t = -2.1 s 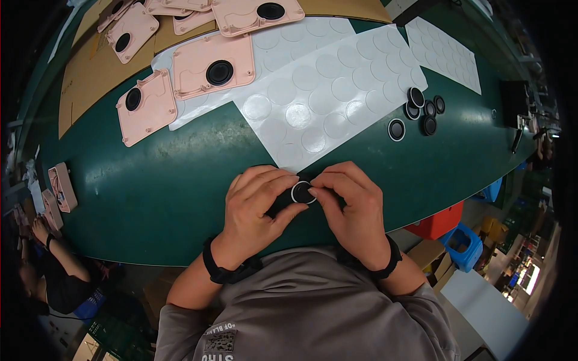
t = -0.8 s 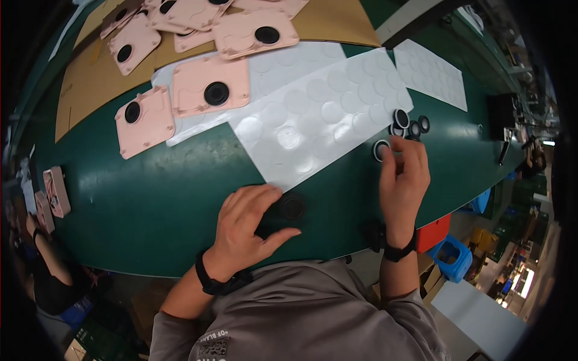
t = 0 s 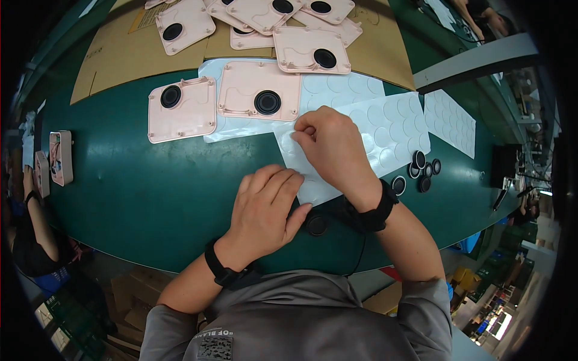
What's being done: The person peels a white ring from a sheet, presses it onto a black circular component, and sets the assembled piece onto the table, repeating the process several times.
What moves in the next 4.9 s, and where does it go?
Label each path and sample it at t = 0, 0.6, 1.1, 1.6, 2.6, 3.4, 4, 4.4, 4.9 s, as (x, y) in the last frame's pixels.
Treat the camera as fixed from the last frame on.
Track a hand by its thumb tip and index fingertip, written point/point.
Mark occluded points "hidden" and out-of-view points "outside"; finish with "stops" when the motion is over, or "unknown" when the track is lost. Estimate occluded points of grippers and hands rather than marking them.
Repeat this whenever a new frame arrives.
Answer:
white adhesive ring: hidden hidden hidden hidden (293, 148) (319, 225) (316, 222) stops
left hand: (305, 206)/(302, 177) (299, 197)/(302, 176) (298, 197)/(302, 177) (299, 198)/(302, 176) (302, 199)/(303, 174) (308, 240)/(310, 209) (305, 235)/(311, 212) stops
right hand: (301, 135)/(302, 127) (303, 138)/(302, 131) (300, 134)/(307, 135) (300, 133)/(304, 132) (310, 140)/(312, 139) (329, 219)/(329, 218) (324, 216)/(327, 213) (332, 214)/(329, 213) (326, 212)/(323, 215)

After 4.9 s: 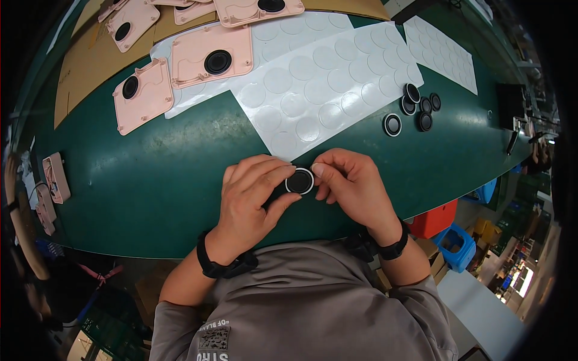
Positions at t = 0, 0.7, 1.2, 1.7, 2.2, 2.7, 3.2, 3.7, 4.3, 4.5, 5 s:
black circular component: (300, 180) (300, 180) (300, 181) (296, 185) (291, 189) (398, 131) (394, 126) stops
white adhesive ring: (300, 180) (301, 180) (300, 181) (296, 185) (290, 191) (398, 131) (394, 126) stops
left hand: (292, 198)/(291, 169) (287, 194)/(287, 170) (294, 195)/(289, 170) (292, 196)/(289, 168) (289, 197)/(289, 172) (295, 196)/(294, 171) (297, 194)/(284, 153) (273, 148)/(276, 114) (280, 148)/(277, 114) (280, 148)/(277, 113) (274, 151)/(267, 118)
right hand: (312, 168)/(310, 172) (307, 183)/(307, 168) (308, 181)/(309, 168) (312, 181)/(310, 177) (312, 186)/(312, 181) (408, 122)/(410, 117) (293, 81)/(293, 71) (289, 81)/(294, 73) (290, 77)/(294, 74) (292, 79)/(296, 76) (330, 136)/(329, 137)

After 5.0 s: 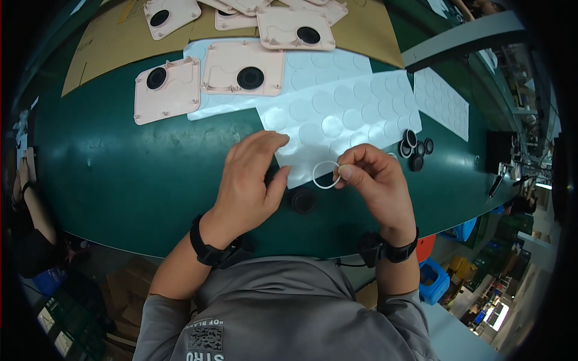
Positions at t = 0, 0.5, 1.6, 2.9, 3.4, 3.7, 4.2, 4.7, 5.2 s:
black circular component: (303, 200) (303, 200) (303, 201) (300, 198) (301, 200) (301, 200) (299, 204) (298, 206) (390, 169)
white adhesive ring: (327, 174) (305, 203) (301, 200) (299, 198) (300, 200) (300, 200) (299, 204) (296, 207) (390, 169)
left hand: (285, 171)/(286, 140) (295, 217)/(293, 186) (292, 213)/(297, 191) (290, 213)/(294, 190) (288, 208)/(293, 192) (288, 211)/(293, 191) (295, 216)/(299, 190) stops
right hand: (339, 166)/(338, 166) (316, 196)/(316, 198) (316, 192)/(315, 192) (309, 202)/(309, 197) (304, 200)/(309, 197) (305, 200)/(311, 191) (311, 204)/(314, 195) (311, 207)/(314, 203) (400, 165)/(402, 161)

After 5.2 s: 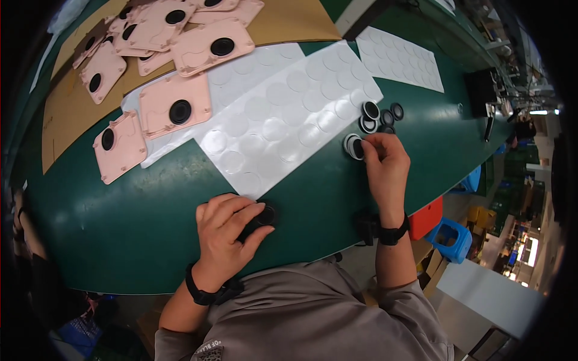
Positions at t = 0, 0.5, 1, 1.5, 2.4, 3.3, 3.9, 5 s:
white adhesive ring: hidden hidden hidden hidden hidden (268, 145) (271, 214) (268, 212)
large white sheet of ring stickers: (287, 117) (287, 117) (287, 117) (287, 117) (272, 128) (264, 132) stops
left hand: (266, 228)/(260, 207) (271, 231)/(263, 209) (272, 229)/(263, 205) (238, 201)/(210, 161) (235, 181)/(210, 139) (232, 182)/(212, 146) (260, 234)/(247, 208) (263, 225)/(257, 206)
right hand: (367, 142)/(368, 137) (270, 103)/(270, 93) (270, 106)/(272, 99) (267, 100)/(271, 98) (244, 112)/(248, 112) (274, 134)/(274, 136) (278, 204)/(278, 204) (273, 201)/(275, 197)

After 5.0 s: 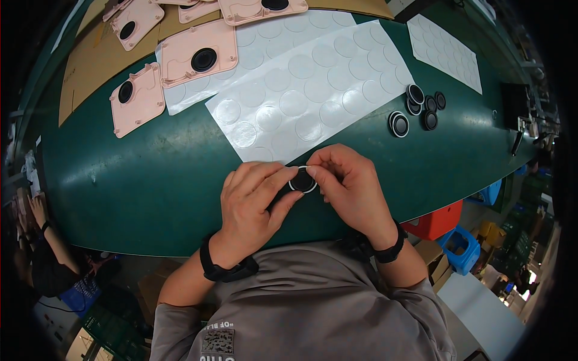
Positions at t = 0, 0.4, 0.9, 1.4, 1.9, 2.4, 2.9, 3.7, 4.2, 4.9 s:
black circular component: (302, 180) (301, 179) (302, 178) (301, 178) (300, 179) (301, 178) (299, 180) (300, 180) (398, 126) (402, 125)
white adhesive ring: (303, 180) (301, 179) (302, 178) (301, 178) (300, 179) (301, 178) (299, 180) (300, 182) (398, 126) (402, 125)
right hand: (310, 168)/(312, 165) (310, 170)/(309, 162) (318, 172)/(312, 169) (309, 175)/(309, 170) (311, 169)/(307, 168) (311, 176)/(311, 166) (310, 180)/(312, 171) (312, 187)/(314, 180) (407, 123)/(406, 121) (308, 66)/(316, 57)

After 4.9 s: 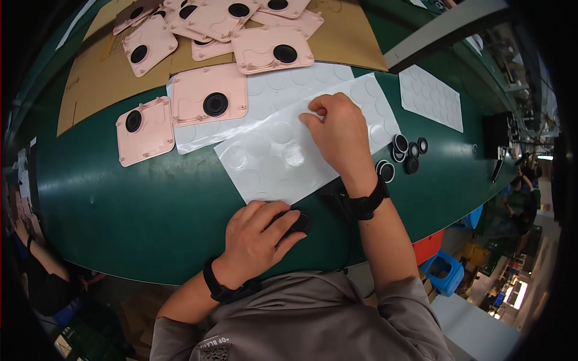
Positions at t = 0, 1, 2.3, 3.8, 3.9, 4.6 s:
white adhesive ring: hidden hidden (328, 140) (298, 221) stops
large white sheet of ring stickers: (305, 140) (305, 140) (306, 134) (276, 158) stops
left hand: (296, 235)/(294, 214) (300, 232)/(291, 201) (305, 241)/(288, 190) (292, 233)/(288, 212) stops
right hand: (306, 116)/(315, 107) (308, 113)/(313, 111) (335, 134)/(332, 137) (307, 214)/(308, 214) (308, 213)/(309, 212) (307, 210)/(308, 209)

